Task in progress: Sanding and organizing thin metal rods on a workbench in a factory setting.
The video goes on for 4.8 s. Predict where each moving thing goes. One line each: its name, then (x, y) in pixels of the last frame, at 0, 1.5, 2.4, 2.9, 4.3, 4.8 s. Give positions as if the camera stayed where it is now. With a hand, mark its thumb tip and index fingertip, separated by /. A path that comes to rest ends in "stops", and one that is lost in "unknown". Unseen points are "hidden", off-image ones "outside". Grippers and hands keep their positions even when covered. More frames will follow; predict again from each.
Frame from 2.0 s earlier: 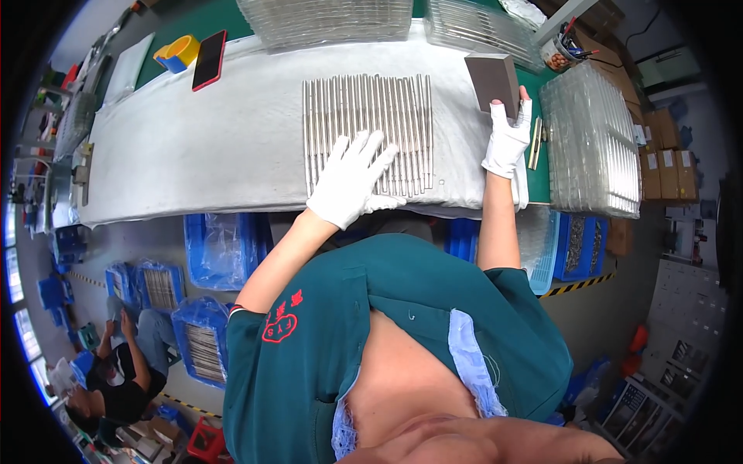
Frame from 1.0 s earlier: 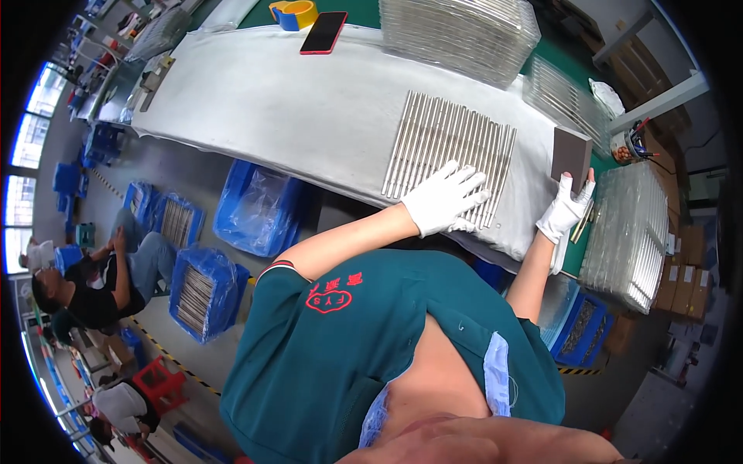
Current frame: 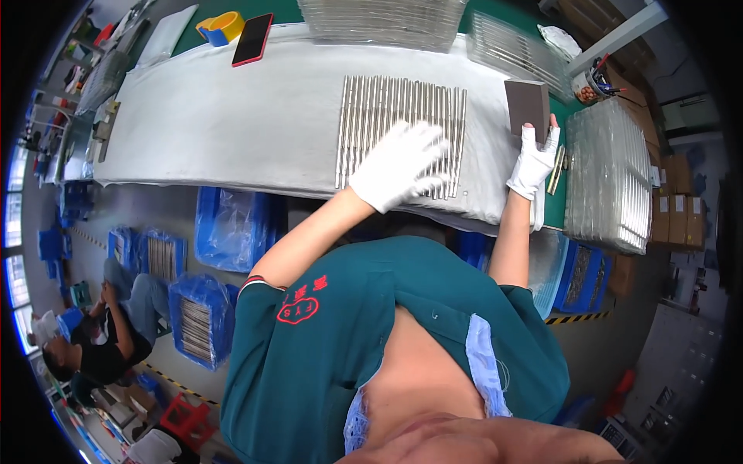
batch of thin metal rods: (402, 136) (404, 139) (401, 146) stops
left hand: (445, 181)/(442, 142) (353, 122)/(351, 103) (393, 94)/(390, 86) (338, 110)/(338, 100) (342, 114)/(341, 102) (347, 117)/(343, 107)
right hand: (526, 121)/(549, 113) (433, 113)/(440, 94) (406, 101)/(412, 85) (397, 97)/(406, 88) (452, 143)/(458, 113) (446, 179)/(455, 142)

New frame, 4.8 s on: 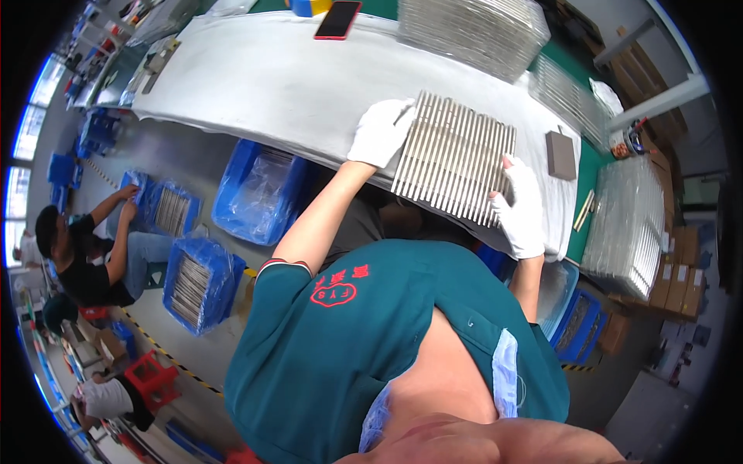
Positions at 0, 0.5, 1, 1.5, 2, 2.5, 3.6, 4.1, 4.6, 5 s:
right hand: (489, 192)/(504, 160) (443, 238)/(466, 181) (436, 224)/(458, 169) (410, 209)/(428, 156) (445, 232)/(471, 179) (446, 227)/(464, 176) (418, 206)/(425, 156) (383, 202)/(396, 147) (381, 189)/(395, 146) (391, 195)/(399, 149)

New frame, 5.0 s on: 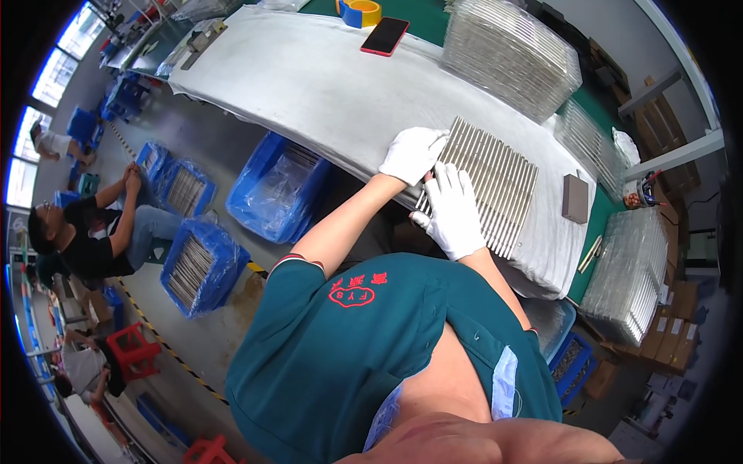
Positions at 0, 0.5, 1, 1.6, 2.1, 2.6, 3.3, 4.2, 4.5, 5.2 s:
right hand: (413, 215)/(429, 172) (414, 212)/(429, 172) (414, 213)/(429, 173) (415, 212)/(429, 172) (425, 213)/(445, 171) (540, 191)/(559, 175) (559, 190)/(569, 178) stops

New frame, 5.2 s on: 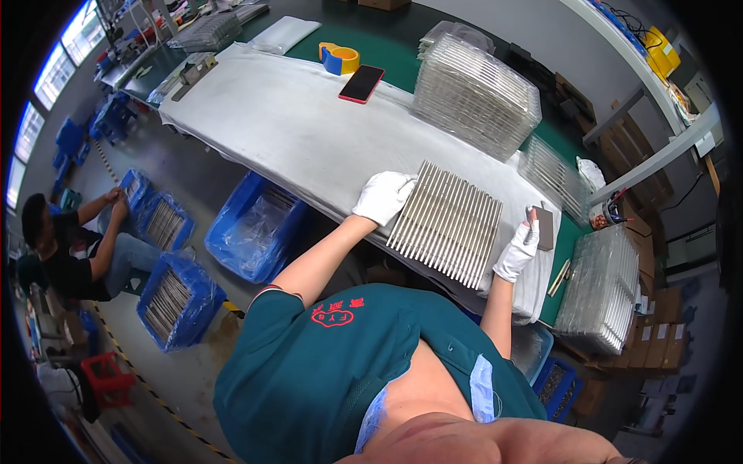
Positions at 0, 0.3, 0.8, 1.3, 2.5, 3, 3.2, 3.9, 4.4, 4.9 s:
dark gray sanding block: (541, 229) (541, 229) (541, 229) (541, 229) (537, 223) (537, 226) (532, 211) (527, 217) (493, 215) (470, 193)
left hand: (413, 184)/(413, 181) (412, 185)/(412, 181) (397, 171)/(399, 164) (384, 163)/(389, 160) (385, 161)/(391, 160) (400, 175)/(400, 166) (438, 238)/(445, 212) (423, 240)/(431, 213) (429, 270)/(457, 246) (445, 276)/(453, 257)

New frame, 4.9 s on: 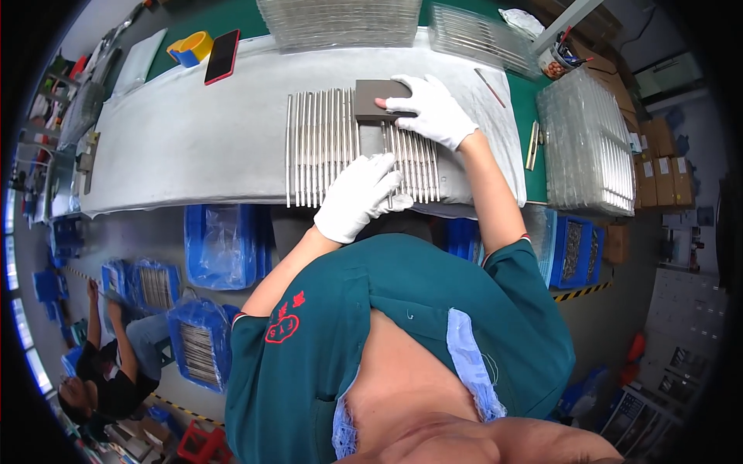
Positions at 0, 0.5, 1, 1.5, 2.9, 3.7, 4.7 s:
dark gray sanding block: (382, 100) (404, 99) (383, 105) (412, 106) (496, 124) stops
left hand: (398, 200)/(396, 176) (404, 202)/(401, 180) (407, 203)/(397, 179) (404, 199)/(398, 177) (315, 145)/(296, 130) (284, 135)/(284, 128) (281, 137)/(284, 128)
right hand: (400, 122)/(383, 99) (421, 120)/(404, 97) (405, 128)/(391, 105) (435, 126)/(419, 105) (358, 191)/(356, 148) (378, 187)/(378, 148) (322, 214)/(312, 160)

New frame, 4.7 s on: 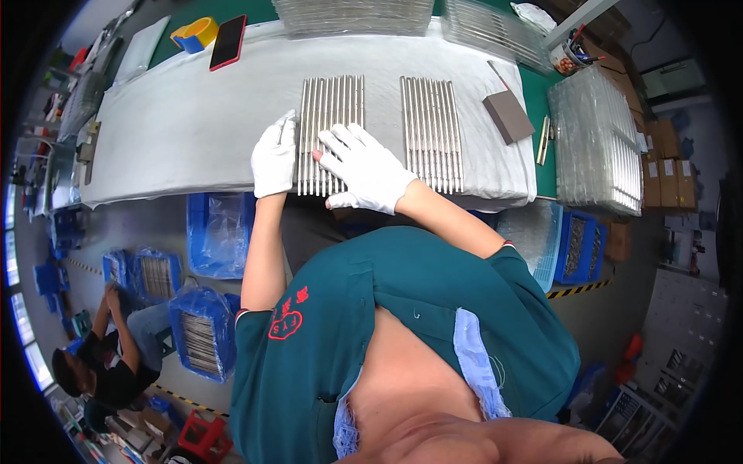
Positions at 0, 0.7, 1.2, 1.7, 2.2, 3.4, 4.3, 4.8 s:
batch of thin metal rods: (376, 135) (379, 134) (373, 133) (371, 127) (362, 130) (370, 133) (375, 131) (352, 132)
left hand: (288, 124)/(290, 115) (287, 122)/(284, 113) (294, 122)/(293, 116) (311, 122)/(310, 116) (311, 124)/(312, 117) (319, 130)/(310, 112) (364, 159)/(359, 125) (332, 164)/(315, 131)
right hand: (330, 202)/(320, 148) (418, 170)/(426, 130) (410, 170)/(415, 132) (400, 167)/(397, 129) (366, 173)/(358, 136) (385, 180)/(376, 145) (380, 184)/(374, 146) (415, 162)/(418, 130)

